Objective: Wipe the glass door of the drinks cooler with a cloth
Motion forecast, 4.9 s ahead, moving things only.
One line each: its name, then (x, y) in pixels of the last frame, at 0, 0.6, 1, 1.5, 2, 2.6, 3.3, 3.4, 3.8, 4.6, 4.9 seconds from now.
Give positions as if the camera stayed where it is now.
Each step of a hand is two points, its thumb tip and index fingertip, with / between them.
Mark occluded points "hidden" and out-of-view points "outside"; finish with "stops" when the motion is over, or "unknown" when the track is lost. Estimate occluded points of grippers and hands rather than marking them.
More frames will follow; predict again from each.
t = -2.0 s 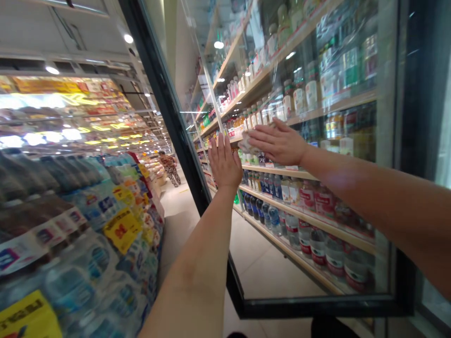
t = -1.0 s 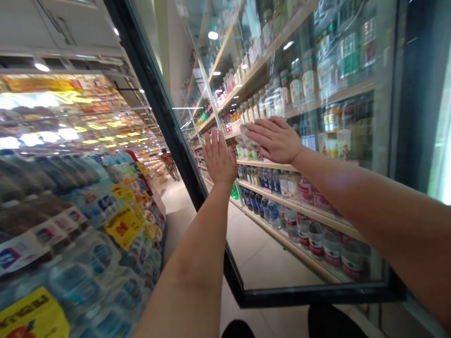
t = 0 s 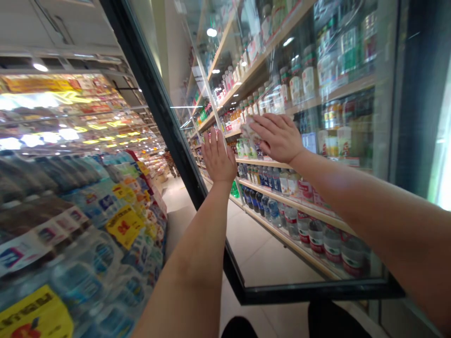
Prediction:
crumpled whitish cloth: (253, 129) (267, 110) (261, 120) (264, 117) (255, 130) (255, 131) (253, 138) (254, 134) (251, 141) (258, 110) (258, 112)
right hand: (261, 140)/(248, 121) (273, 128)/(269, 103) (269, 133)/(256, 113) (272, 133)/(264, 112) (266, 140)/(251, 122) (265, 141)/(252, 121) (262, 148)/(245, 133) (264, 145)/(247, 130) (261, 152)/(243, 140) (267, 129)/(255, 105) (269, 127)/(256, 104)

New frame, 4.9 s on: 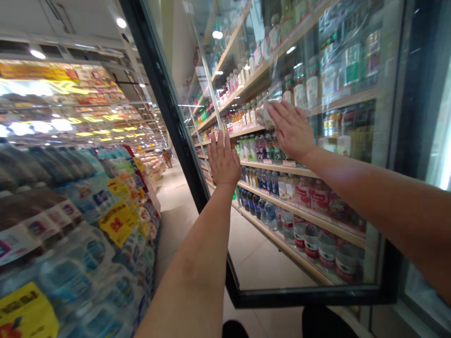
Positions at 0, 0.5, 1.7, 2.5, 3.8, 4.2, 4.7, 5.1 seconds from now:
crumpled whitish cloth: (266, 115) (275, 109) (266, 125) (261, 147) (277, 151) (264, 171) (251, 148) (258, 167)
left hand: (234, 151)/(228, 134) (234, 151)/(228, 134) (233, 151)/(228, 134) (236, 151)/(227, 133) (236, 150)/(228, 132) (242, 159)/(236, 140) (257, 171)/(262, 151) (261, 180)/(266, 163)
right hand: (276, 131)/(265, 108) (285, 124)/(274, 102) (275, 141)/(262, 120) (274, 154)/(254, 141) (283, 165)/(272, 149) (273, 180)/(258, 170) (258, 161)/(249, 140) (308, 157)/(309, 135)

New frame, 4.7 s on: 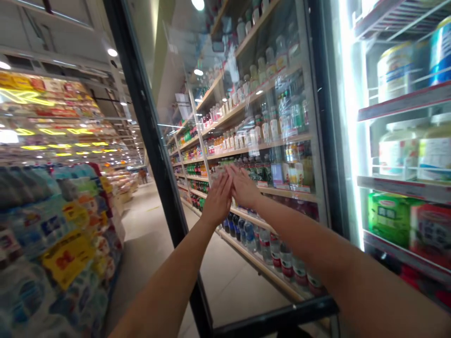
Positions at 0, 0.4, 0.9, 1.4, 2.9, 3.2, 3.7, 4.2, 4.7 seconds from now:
crumpled whitish cloth: (224, 175) (230, 190) (221, 203) (208, 226) (244, 223) (228, 199) (226, 187) (236, 189) (236, 193)
left hand: (229, 193)/(232, 177) (232, 201)/(236, 187) (232, 214)/(219, 198) (220, 238)/(215, 220) (252, 229)/(260, 219) (229, 208)/(238, 195) (224, 197)/(228, 186) (233, 198)/(241, 185) (240, 205)/(248, 191)
right hand: (230, 185)/(223, 168) (268, 181)/(268, 165) (268, 186)/(271, 169) (269, 188)/(272, 171) (269, 190)/(271, 174) (269, 190)/(270, 174) (264, 196)/(264, 180) stops

